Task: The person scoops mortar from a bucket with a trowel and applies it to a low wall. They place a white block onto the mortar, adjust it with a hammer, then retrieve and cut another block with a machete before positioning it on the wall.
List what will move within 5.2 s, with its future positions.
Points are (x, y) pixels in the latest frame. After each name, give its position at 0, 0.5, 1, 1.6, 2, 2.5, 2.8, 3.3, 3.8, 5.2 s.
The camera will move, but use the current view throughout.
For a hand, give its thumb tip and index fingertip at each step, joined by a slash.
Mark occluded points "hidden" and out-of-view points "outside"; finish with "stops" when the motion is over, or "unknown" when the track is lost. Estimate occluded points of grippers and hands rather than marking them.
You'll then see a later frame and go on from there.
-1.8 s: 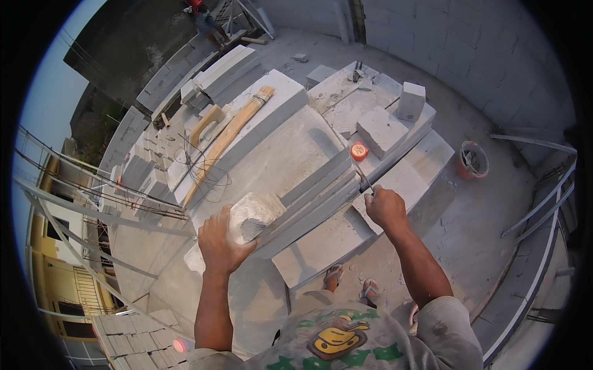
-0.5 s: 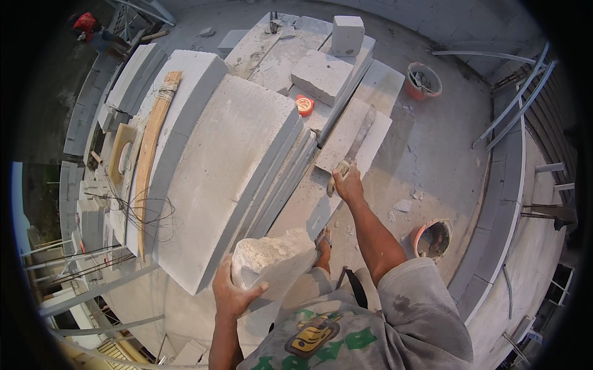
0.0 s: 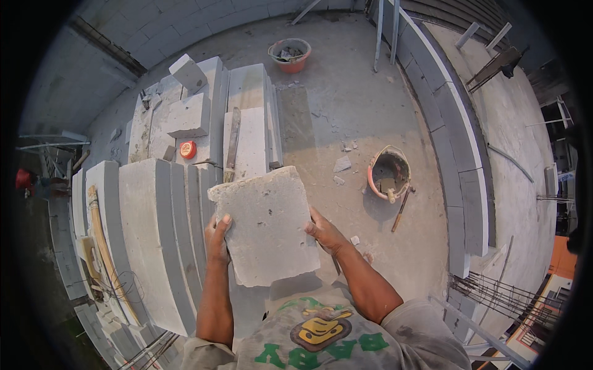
white cut block: (267, 227) (410, 245) (433, 235) (434, 214) stops
pink mortar bucket with yellow handle: (388, 174) (388, 174) (388, 174) (389, 174) (407, 173) (411, 179) (411, 183) (412, 191) (404, 189) (400, 185)
trowel with wooden handle: (389, 190) (389, 190) (389, 190) (389, 190) (396, 191) (413, 177) (403, 195) (419, 205) (452, 247) (460, 274)
left hand: (229, 220)/(230, 210) (374, 236)/(359, 230) (355, 197)/(341, 195) (363, 170)/(355, 174) (387, 173)/(377, 178) (406, 179)/(394, 173) (410, 179)/(399, 173) (410, 184)/(399, 175) (378, 180)/(370, 188) (380, 174)/(376, 168)
right hand: (305, 223)/(298, 207) (410, 256)/(427, 249) (431, 244)/(442, 239) (431, 218)/(441, 211) (389, 199)/(395, 204) (411, 189)/(411, 187) (402, 207)/(402, 205) (414, 221)/(412, 218) (442, 257)/(440, 254) (451, 272)/(450, 272)

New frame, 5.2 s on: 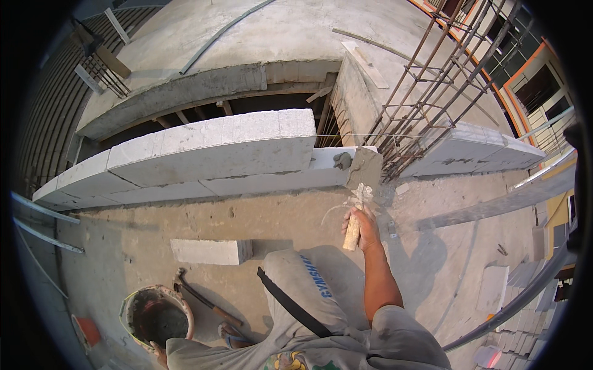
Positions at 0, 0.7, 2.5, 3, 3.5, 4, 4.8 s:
pink mortar bucket with yellow handle: (158, 319) (157, 315) (166, 309) (163, 308) (162, 310) (159, 313) (157, 313)
trowel with wooden handle: (359, 194) (337, 190) (372, 177) (339, 203) (329, 192) (336, 184) (329, 232)
left hand: (152, 334)/(147, 337) (153, 332)/(142, 329) (154, 329)/(141, 327) (157, 329)/(146, 329) (153, 329)/(144, 330) (149, 317)/(143, 318) (161, 308)/(158, 313)
right hand: (351, 212)/(351, 208) (332, 205)/(340, 206) (371, 178)/(371, 190) (334, 211)/(343, 217) (323, 205)/(332, 209) (323, 212)/(333, 206) (325, 248)/(334, 240)

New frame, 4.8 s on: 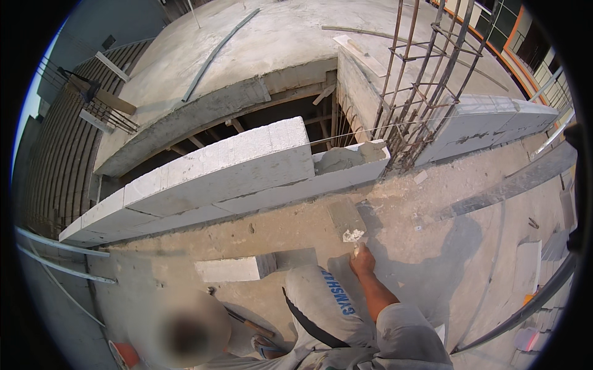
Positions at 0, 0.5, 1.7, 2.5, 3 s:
trowel with wooden handle: (352, 234) (353, 189) (313, 237) (214, 322) (215, 343)
left hand: (193, 326)/(191, 331) (194, 320)/(195, 326) (182, 326)/(190, 337) (188, 344)/(191, 346) (184, 343)/(188, 345)
right hand: (349, 251)/(358, 242) (359, 217)/(368, 205) (292, 267)/(295, 264) (228, 326)/(229, 323) (233, 354)/(234, 351)

